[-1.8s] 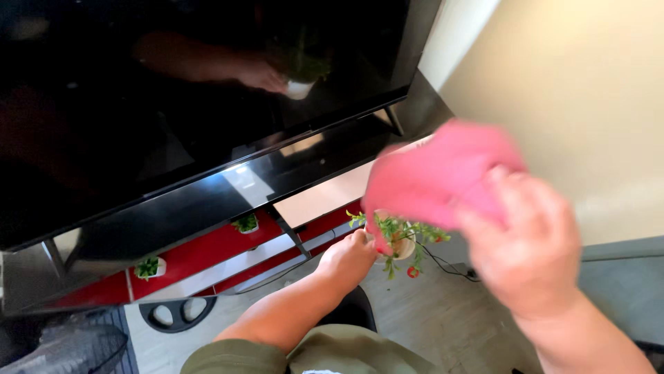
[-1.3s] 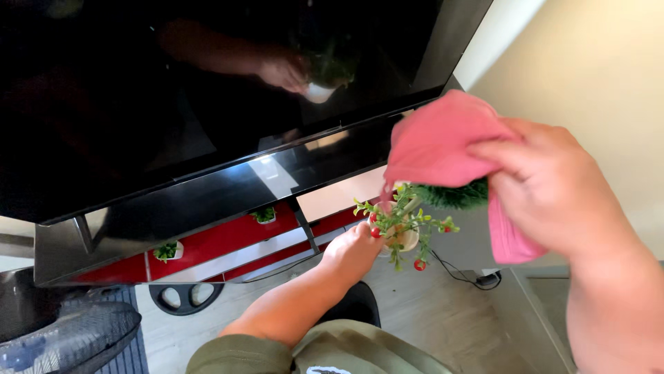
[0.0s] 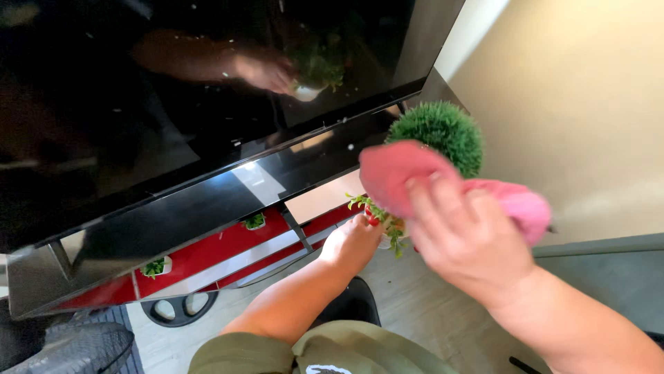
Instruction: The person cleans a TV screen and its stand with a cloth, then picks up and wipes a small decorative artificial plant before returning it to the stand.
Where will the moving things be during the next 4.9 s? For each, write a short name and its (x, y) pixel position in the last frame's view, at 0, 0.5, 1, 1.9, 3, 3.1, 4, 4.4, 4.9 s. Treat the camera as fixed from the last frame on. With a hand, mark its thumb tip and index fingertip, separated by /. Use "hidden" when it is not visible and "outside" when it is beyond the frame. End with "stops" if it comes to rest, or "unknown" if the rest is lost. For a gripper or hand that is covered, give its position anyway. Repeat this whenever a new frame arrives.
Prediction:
artificial topiary plant in white pot: (434, 145) (439, 162) (433, 151) (433, 181) (424, 170) (443, 166) (413, 162) (430, 179) (435, 157)
pink cleaning cloth: (431, 185) (433, 208) (430, 208) (471, 256) (427, 255) (440, 252) (438, 260) (463, 250) (413, 246)
left hand: (376, 235)/(379, 226) (389, 232)/(393, 217) (386, 238)/(390, 226) (387, 250)/(388, 245) (391, 231)/(399, 217) (391, 235)/(399, 222) (384, 234)/(387, 222) (388, 253)/(393, 241) (391, 219)/(400, 206)
right hand: (436, 220)/(432, 204) (461, 222)/(449, 213) (477, 219)/(467, 208) (478, 205)/(469, 200) (457, 213)/(449, 203) (463, 200)/(443, 194) (450, 203)/(444, 194) (437, 203)/(420, 194) (435, 207)/(422, 199)

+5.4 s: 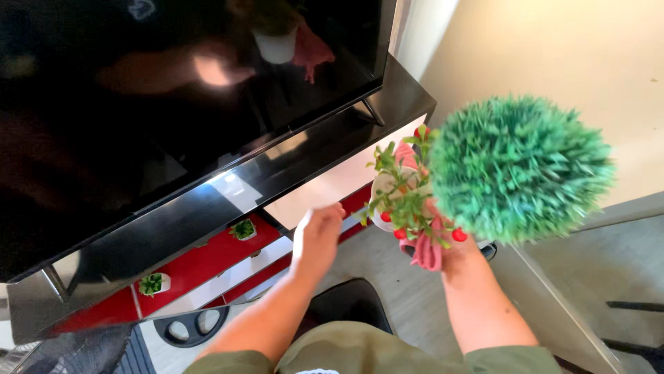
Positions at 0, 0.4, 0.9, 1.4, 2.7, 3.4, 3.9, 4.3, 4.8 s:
artificial topiary plant in white pot: (492, 181) (477, 229) (423, 143) (395, 163) (402, 143) (356, 147) (392, 154) (387, 161) (424, 221)
pink cleaning cloth: (425, 245) (383, 191) (381, 246) (418, 246) (385, 246) (423, 217) (398, 256) (431, 248) (370, 161)
left hand: (348, 218)/(349, 208) (381, 226)/(382, 216) (355, 193)/(363, 188) (361, 205)/(364, 200) (356, 194)/(367, 192) (332, 201)/(339, 199) (347, 199)/(350, 193) (344, 201)/(351, 200) (358, 229)/(364, 227)
right hand: (432, 186)/(405, 181) (432, 149)/(412, 151) (404, 204)/(396, 197) (417, 176)/(389, 174) (404, 211)/(407, 198) (446, 191)/(423, 176) (398, 213)/(377, 203) (427, 225)/(428, 197) (426, 192)/(411, 172)

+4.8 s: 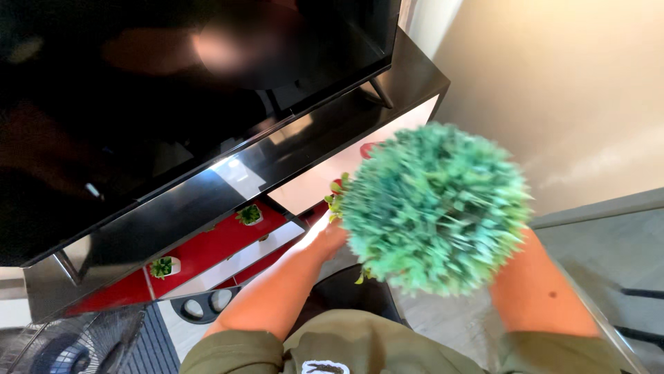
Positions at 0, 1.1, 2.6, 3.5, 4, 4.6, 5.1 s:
artificial topiary plant in white pot: (425, 211) (415, 136) (417, 175) (443, 164) (349, 131) (364, 144) (381, 131)
pink cleaning cloth: (369, 151) (380, 253) (429, 263) (413, 256) (394, 254) (406, 268) (468, 191)
left hand: (358, 219)/(364, 216) (349, 178)/(358, 177) (360, 209)/(367, 204) (369, 207)/(366, 184) (365, 208)/(372, 194) (365, 211)/(358, 191) (368, 208)/(367, 193)
right hand: (428, 184)/(412, 163) (399, 211)/(408, 198) (417, 197)/(401, 192) (431, 187)/(413, 173) (410, 189)/(384, 187) (396, 198)/(371, 198) (476, 185)/(492, 145)

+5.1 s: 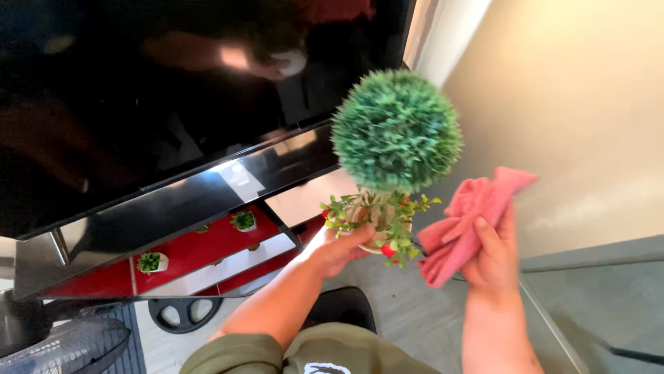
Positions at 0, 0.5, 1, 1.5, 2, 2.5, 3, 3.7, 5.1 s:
artificial topiary plant in white pot: (390, 158) (416, 170) (426, 162) (395, 210) (385, 199) (370, 197) (391, 169) (340, 172) (361, 134)
pink cleaning cloth: (469, 223) (422, 211) (413, 196) (429, 116) (386, 239) (383, 117) (382, 202) (473, 180) (453, 134)
left hand: (370, 230)/(371, 216) (370, 252)/(372, 241) (366, 238)/(368, 222) (339, 237)/(347, 215) (331, 229)/(334, 218) (333, 227)/(337, 209) (339, 231)/(340, 221) (310, 223)/(311, 215) (345, 185)/(338, 175)
right hand: (477, 218)/(495, 183) (422, 232)/(421, 225) (424, 217)/(422, 218) (457, 160)/(447, 126) (405, 175)/(390, 166) (398, 169)/(394, 152) (376, 245)/(375, 225) (468, 196)/(484, 184) (410, 123)/(409, 119)

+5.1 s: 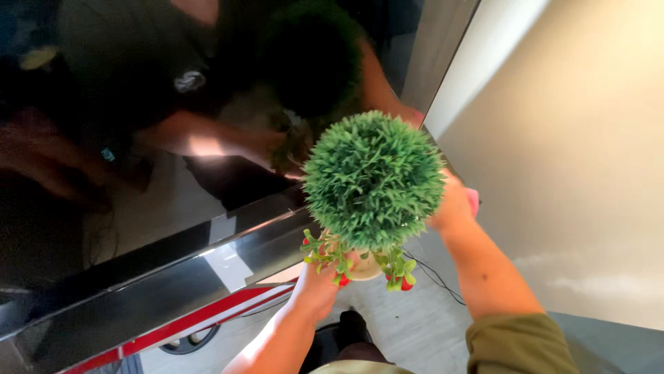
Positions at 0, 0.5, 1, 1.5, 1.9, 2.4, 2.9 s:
artificial topiary plant in white pot: (369, 197) (342, 218) (348, 216) (433, 166) (376, 178) (359, 178) (359, 183)
pink cleaning cloth: (472, 201) (464, 159) (461, 149) (451, 159) (443, 169) (430, 182) (451, 164)
left hand: (348, 258)/(342, 240) (330, 276)/(324, 260) (341, 273)/(328, 253) (401, 227)/(389, 200) (375, 241)/(370, 227) (362, 238)/(358, 223) (359, 236)/(356, 223)
right hand: (425, 182)/(424, 177) (424, 137)/(424, 138) (420, 134)/(422, 128) (408, 151)/(412, 139) (421, 192)/(427, 177) (423, 210)/(420, 204) (436, 208)/(435, 197)

